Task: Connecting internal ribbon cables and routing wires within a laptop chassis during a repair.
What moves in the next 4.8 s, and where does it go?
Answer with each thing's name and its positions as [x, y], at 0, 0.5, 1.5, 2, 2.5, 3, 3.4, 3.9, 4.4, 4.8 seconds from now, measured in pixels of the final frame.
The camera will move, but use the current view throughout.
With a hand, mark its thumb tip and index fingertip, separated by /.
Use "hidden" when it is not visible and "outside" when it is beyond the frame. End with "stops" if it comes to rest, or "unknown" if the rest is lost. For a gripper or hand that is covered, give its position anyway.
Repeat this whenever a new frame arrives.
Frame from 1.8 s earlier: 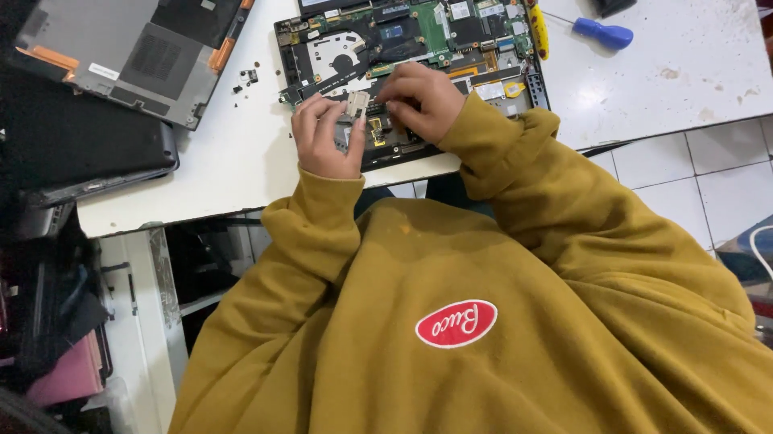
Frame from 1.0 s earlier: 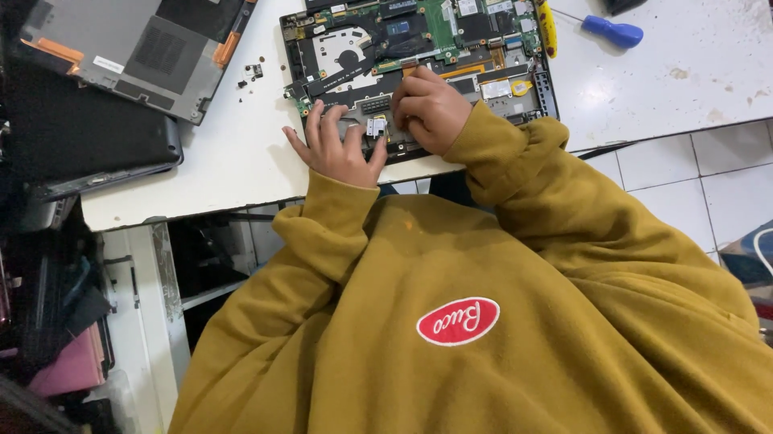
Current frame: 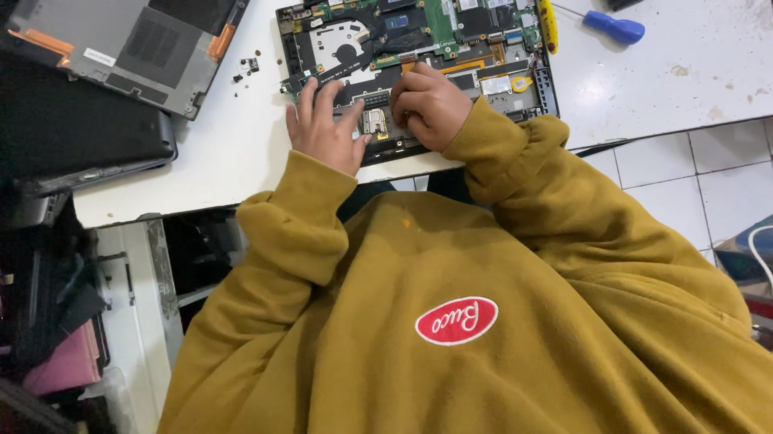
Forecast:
left hand: [368, 136]/[361, 109] [371, 134]/[358, 116] [372, 132]/[369, 113] [378, 129]/[377, 115] [380, 127]/[377, 117] [379, 133]/[378, 120] [382, 124]/[371, 124] [383, 119]/[372, 119] [382, 117]/[370, 116] [375, 127]/[381, 120]

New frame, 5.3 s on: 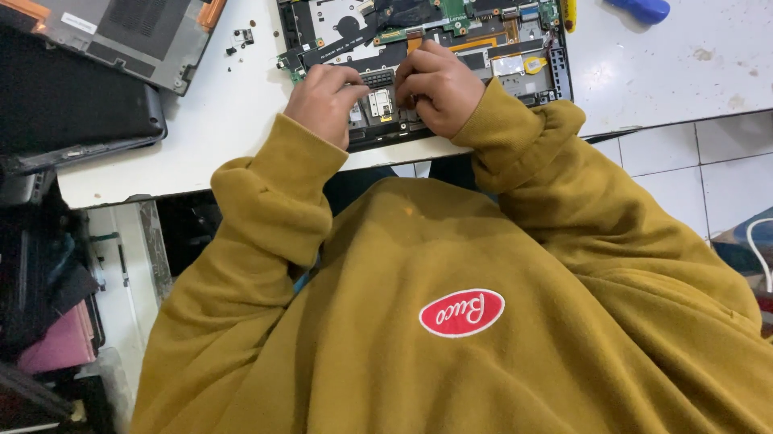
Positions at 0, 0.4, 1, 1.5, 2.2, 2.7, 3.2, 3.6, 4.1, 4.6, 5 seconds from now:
left hand: [340, 103]/[368, 89] [351, 120]/[370, 106] [356, 116]/[367, 107] [347, 114]/[368, 99] [347, 118]/[371, 104] [347, 119]/[372, 104] [354, 122]/[371, 103] [341, 118]/[370, 97] stops
right hand: [423, 90]/[401, 104] [421, 89]/[399, 106] [417, 91]/[398, 104] [419, 91]/[398, 105] [415, 92]/[392, 100] [416, 92]/[395, 103] [417, 92]/[400, 104] [417, 92]/[400, 105] [407, 95]/[385, 100] stops

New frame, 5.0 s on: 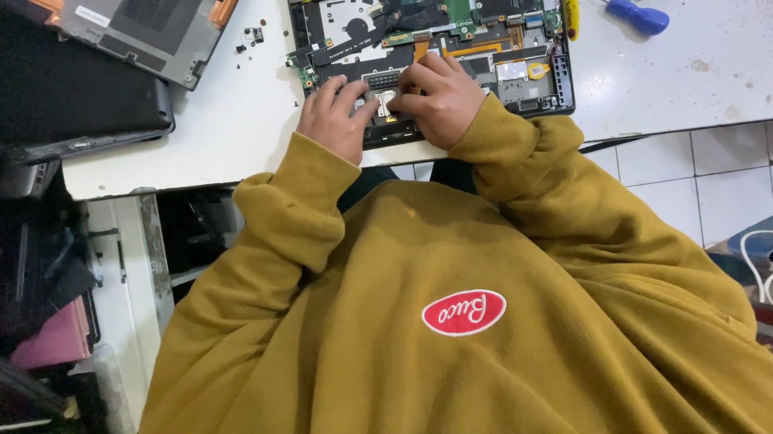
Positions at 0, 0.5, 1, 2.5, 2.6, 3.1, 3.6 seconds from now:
black ribbon cable: hidden hidden hidden [402, 109] [404, 108] [422, 105] [421, 105]
left hand: [353, 117]/[376, 102] [353, 118]/[378, 102] [355, 115]/[377, 99] [297, 91]/[312, 71] [293, 87]/[305, 69] [287, 74]/[286, 73] [292, 69]/[297, 79]
right hand: [411, 92]/[392, 103] [416, 99]/[392, 103] [421, 99]/[400, 104] [432, 98]/[406, 108] [432, 97]/[410, 106] [443, 92]/[415, 96] [441, 92]/[412, 97]

